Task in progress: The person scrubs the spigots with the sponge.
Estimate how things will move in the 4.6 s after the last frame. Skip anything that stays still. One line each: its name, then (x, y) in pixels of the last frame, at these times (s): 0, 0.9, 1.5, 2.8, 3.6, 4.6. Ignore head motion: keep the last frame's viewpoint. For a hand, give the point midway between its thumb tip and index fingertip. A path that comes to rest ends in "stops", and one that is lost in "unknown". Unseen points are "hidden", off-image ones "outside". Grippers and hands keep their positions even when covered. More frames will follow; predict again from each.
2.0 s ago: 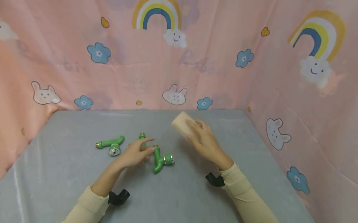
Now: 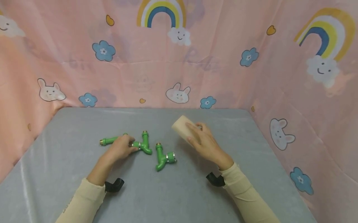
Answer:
beige sponge: (185, 129) (169, 134) (178, 129) (181, 127) (174, 133) (185, 129)
green spigot with chrome-trimmed knob: (143, 146) (157, 143) (161, 144) (159, 143) stops
left hand: (142, 144) (158, 140) (160, 141) (161, 139) stops
right hand: (192, 130) (179, 138) (185, 132) (188, 131) (180, 137) (190, 132)

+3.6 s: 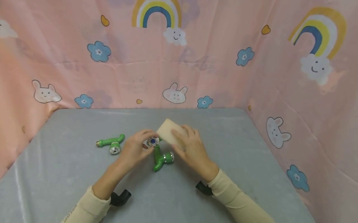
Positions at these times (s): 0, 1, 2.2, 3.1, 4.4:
beige sponge: (171, 133) (182, 129) (177, 126) (181, 125) (164, 132)
green spigot with chrome-trimmed knob: (155, 142) (157, 141) (156, 141) (153, 140) (149, 137)
left hand: (161, 141) (160, 141) (159, 138) (154, 131) (158, 134)
right hand: (177, 137) (187, 132) (184, 129) (186, 128) (174, 137)

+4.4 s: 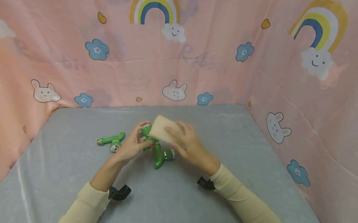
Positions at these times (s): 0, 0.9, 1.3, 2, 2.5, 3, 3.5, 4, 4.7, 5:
beige sponge: (164, 130) (169, 127) (171, 128) (167, 130) (180, 121) (169, 129) (178, 124) (170, 129) (175, 127) (175, 127)
green spigot with chrome-trimmed knob: (149, 135) (155, 137) (156, 140) (149, 137) (153, 134) stops
left hand: (158, 131) (159, 134) (163, 139) (162, 135) (160, 134) (160, 132) (159, 133) (159, 131) (158, 129) (155, 126)
right hand: (174, 134) (178, 132) (177, 132) (176, 133) (186, 124) (176, 133) (184, 128) (178, 134) (182, 130) (181, 130)

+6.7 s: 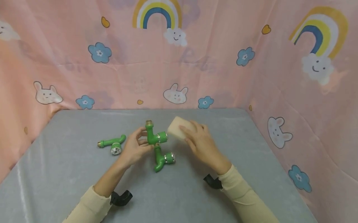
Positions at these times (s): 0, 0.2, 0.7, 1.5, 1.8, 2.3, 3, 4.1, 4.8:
beige sponge: (181, 129) (180, 126) (170, 133) (171, 133) (175, 132) (176, 130) (182, 127) (180, 126) (169, 132)
green spigot with chrome-trimmed knob: (154, 137) (153, 136) (154, 137) (158, 141) (161, 141) (160, 140) (161, 141) (154, 138) (149, 136)
left hand: (158, 137) (160, 137) (162, 138) (164, 143) (165, 142) (165, 140) (166, 141) (159, 137) (155, 131)
right hand: (187, 132) (187, 130) (177, 137) (178, 137) (180, 136) (182, 133) (189, 128) (186, 130) (176, 138)

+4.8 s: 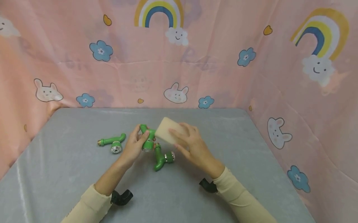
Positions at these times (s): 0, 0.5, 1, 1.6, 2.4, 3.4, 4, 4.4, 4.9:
beige sponge: (169, 131) (178, 127) (170, 131) (178, 126) (182, 126) (169, 132) (175, 129) (176, 135) (181, 125)
green spigot with chrome-trimmed knob: (150, 135) (149, 133) (150, 131) (155, 132) (160, 135) (152, 131) (158, 133) (159, 134) (159, 137)
left hand: (155, 130) (152, 129) (158, 130) (163, 135) (165, 137) (158, 130) (160, 132) (160, 132) (162, 135)
right hand: (177, 137) (184, 131) (178, 137) (186, 130) (189, 128) (177, 138) (184, 132) (183, 136) (189, 130)

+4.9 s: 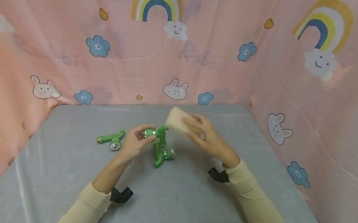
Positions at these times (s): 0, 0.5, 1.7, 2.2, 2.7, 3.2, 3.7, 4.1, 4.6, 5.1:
beige sponge: (181, 122) (178, 126) (176, 127) (178, 130) (183, 128) (182, 130) (182, 129) (183, 131) (183, 129) (181, 131)
green spigot with chrome-trimmed knob: (158, 134) (155, 133) (160, 134) (160, 138) (153, 133) (147, 136) (143, 144) (142, 147) stops
left hand: (161, 132) (158, 129) (160, 134) (159, 139) (153, 134) (148, 137) (146, 145) (145, 148) (139, 132) (115, 127)

